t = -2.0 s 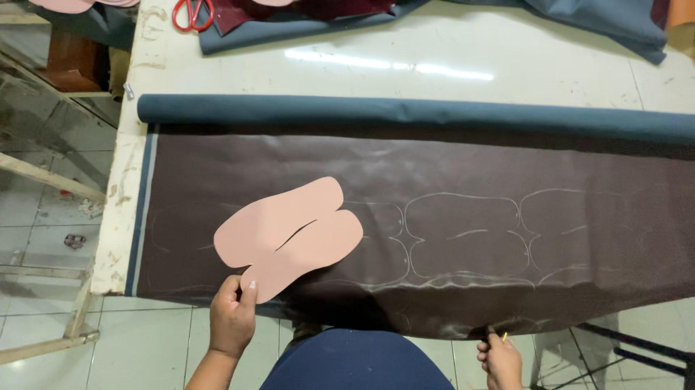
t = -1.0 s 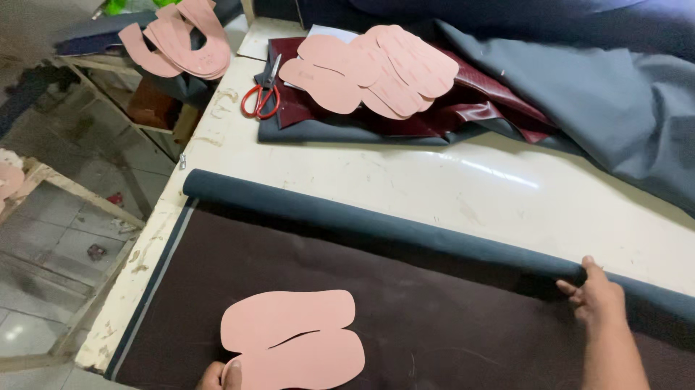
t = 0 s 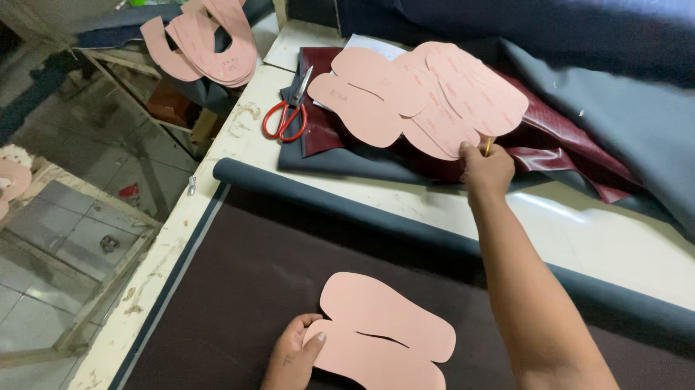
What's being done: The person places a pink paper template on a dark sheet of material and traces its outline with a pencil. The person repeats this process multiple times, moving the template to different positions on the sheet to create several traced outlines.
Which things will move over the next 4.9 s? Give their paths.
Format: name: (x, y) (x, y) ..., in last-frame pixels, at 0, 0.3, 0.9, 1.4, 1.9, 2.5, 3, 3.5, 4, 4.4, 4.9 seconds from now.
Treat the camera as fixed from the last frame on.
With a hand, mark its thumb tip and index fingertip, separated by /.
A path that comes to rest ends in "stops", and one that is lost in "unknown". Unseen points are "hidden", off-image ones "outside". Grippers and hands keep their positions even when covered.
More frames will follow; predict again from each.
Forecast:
pink paper sole template: (382, 336) (380, 332) (373, 332) (392, 146) (420, 76) stops
pink paper sole template: (462, 100) (499, 107) (450, 232) (647, 229) (407, 318) (386, 366) (295, 322) (305, 313) (282, 283) (280, 285) (278, 287)
thin yellow pencil: (488, 145) (548, 153) (610, 245) (686, 355) outside hidden hidden hidden (361, 282) stops
left hand: (321, 335)/(323, 321) (320, 331)/(323, 316) (315, 326)/(320, 315) (308, 217)/(289, 191) (311, 316)/(326, 300) unknown
right hand: (465, 142)/(466, 152) (529, 151)/(525, 161) (504, 285)/(507, 274) (648, 326)/(658, 315) (480, 389)/(477, 382) outside (345, 363)/(352, 347) (363, 316)/(370, 305) (345, 281)/(354, 275) (343, 283)/(356, 277) (343, 288)/(355, 281)

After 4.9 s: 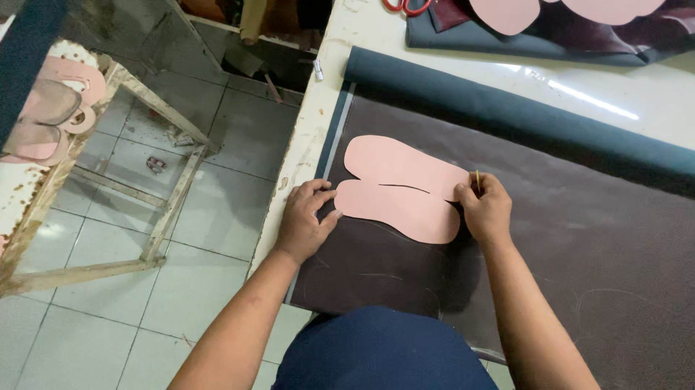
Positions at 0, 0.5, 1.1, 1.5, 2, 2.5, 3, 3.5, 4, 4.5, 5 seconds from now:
thin yellow pencil: (478, 181) (477, 179) (473, 182) (474, 170) hidden hidden hidden hidden (437, 152) (470, 201) (463, 239)
left hand: (339, 214)/(334, 195) (337, 214)/(332, 195) (335, 214)/(332, 195) (389, 242)/(396, 227) (410, 260)/(412, 240) (416, 256)/(416, 247) (417, 250)/(415, 231) (413, 244)/(412, 225) (405, 247)/(409, 220) (402, 249)/(412, 223) (401, 228)/(404, 224)
right hand: (461, 186)/(470, 180) (459, 185)/(466, 183) (457, 187)/(467, 190) (454, 183)/(470, 176) (382, 214)/(383, 210) (376, 219)/(372, 215) (359, 177)/(358, 174) (350, 141)/(355, 141) (437, 149)/(443, 146) (462, 199)/(467, 196) (459, 242)/(460, 236)

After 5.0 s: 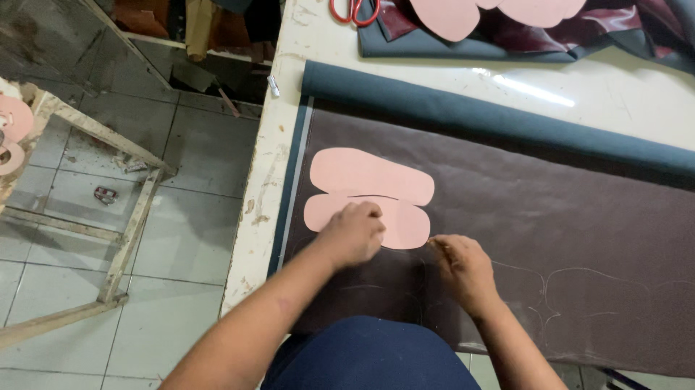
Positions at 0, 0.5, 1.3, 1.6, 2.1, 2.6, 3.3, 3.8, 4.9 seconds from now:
pink paper sole template: (369, 197) (372, 198) (372, 196) (372, 199) (371, 198) (370, 202) (509, 221) (469, 207) (475, 213)
thin yellow pencil: (438, 242) (406, 223) (363, 199) (413, 200) (445, 202) (503, 228) (578, 262) (537, 240) (538, 244)
left hand: (377, 237)/(379, 233) (371, 205)/(377, 220) (367, 237)/(378, 229) (372, 237)/(377, 229) (372, 243)/(377, 229) (371, 238)/(371, 211) (383, 238)/(378, 217) (416, 235)/(410, 216) (417, 239)/(414, 224)
right hand: (433, 245)/(434, 239) (354, 242)/(350, 233) (371, 201)/(366, 197) (410, 197)/(414, 195) (436, 207)/(432, 207) (416, 242)/(422, 243) (555, 265)/(562, 253) (519, 242)/(526, 233) (518, 247)/(526, 242)

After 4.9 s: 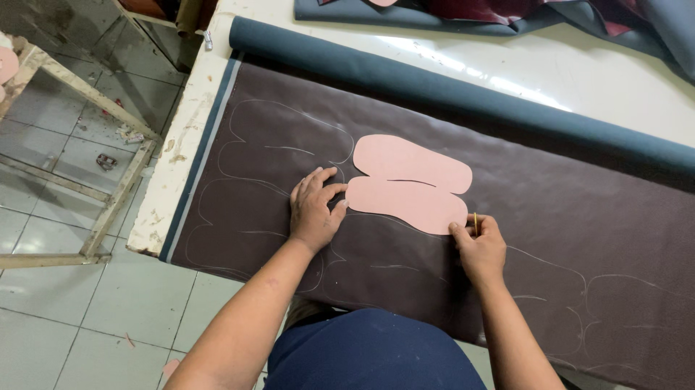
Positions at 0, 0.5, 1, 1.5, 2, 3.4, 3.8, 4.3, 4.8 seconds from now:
thin yellow pencil: (476, 223) (474, 223) (472, 220) hidden hidden (411, 137) (487, 172) (474, 203) (419, 227)
left hand: (346, 204)/(345, 189) (345, 203)/(344, 189) (388, 218)/(392, 209) (408, 255)/(413, 233) (412, 258)/(415, 250) (408, 239)/(410, 220) (405, 239)/(409, 220) (404, 234)/(408, 223) (411, 184)/(414, 202)
right hand: (454, 224)/(465, 221) (453, 223)/(466, 222) (451, 225)/(468, 226) (398, 201)/(398, 200) (388, 213)/(386, 211) (411, 132)/(415, 130) (481, 170)/(482, 169) (472, 202)/(471, 199) (414, 225)/(415, 219)

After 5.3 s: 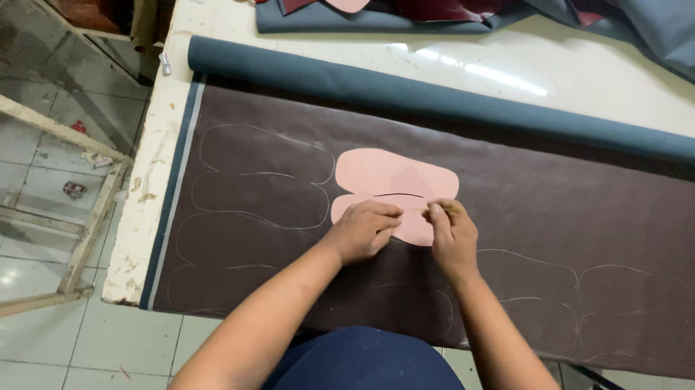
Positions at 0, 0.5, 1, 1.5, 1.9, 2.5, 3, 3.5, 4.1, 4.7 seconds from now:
pink paper sole template: (395, 195) (396, 193) (395, 195) (394, 196) (400, 205) (532, 225) (503, 207) stops
thin yellow pencil: (432, 209) (383, 195) (427, 208) (470, 220) (521, 242) (599, 275) (577, 239) (572, 240) stops
left hand: (389, 230)/(397, 222) (387, 235)/(390, 232) (387, 236)/(397, 226) (386, 238)/(396, 224) (382, 234)/(380, 194) (381, 231)/(376, 194) (443, 239)/(438, 207) (450, 242)/(449, 214) stops
right hand: (436, 207)/(431, 204) (391, 194)/(387, 192) (426, 189)/(428, 188) (463, 223)/(461, 219) (439, 251)/(442, 250) (571, 273)/(589, 270) (553, 244)/(566, 237) (548, 245)/(560, 240) stops

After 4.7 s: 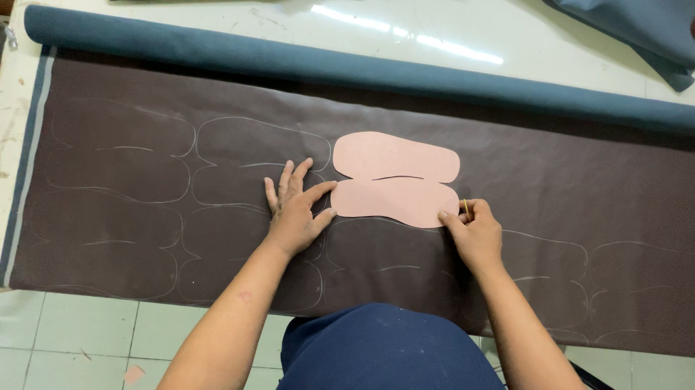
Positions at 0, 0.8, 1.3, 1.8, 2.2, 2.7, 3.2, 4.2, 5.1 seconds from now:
thin yellow pencil: (467, 210) hidden hidden hidden (397, 128) (473, 166) (480, 202) hidden (441, 171)
left hand: (334, 215)/(335, 188) (390, 244)/(392, 220) (390, 241)/(394, 218) (392, 227)/(396, 205) (390, 231)/(396, 204) (387, 233)/(398, 206) (385, 230)/(397, 209) (385, 177)/(393, 190) (377, 213)/(387, 202)
right hand: (443, 213)/(459, 209) (346, 194)/(346, 190) (346, 177)/(345, 176) (340, 147)/(340, 145) (394, 127)/(399, 124) (469, 166)/(470, 163) (469, 199)/(468, 194) (354, 217)/(351, 210) (428, 171)/(430, 170)

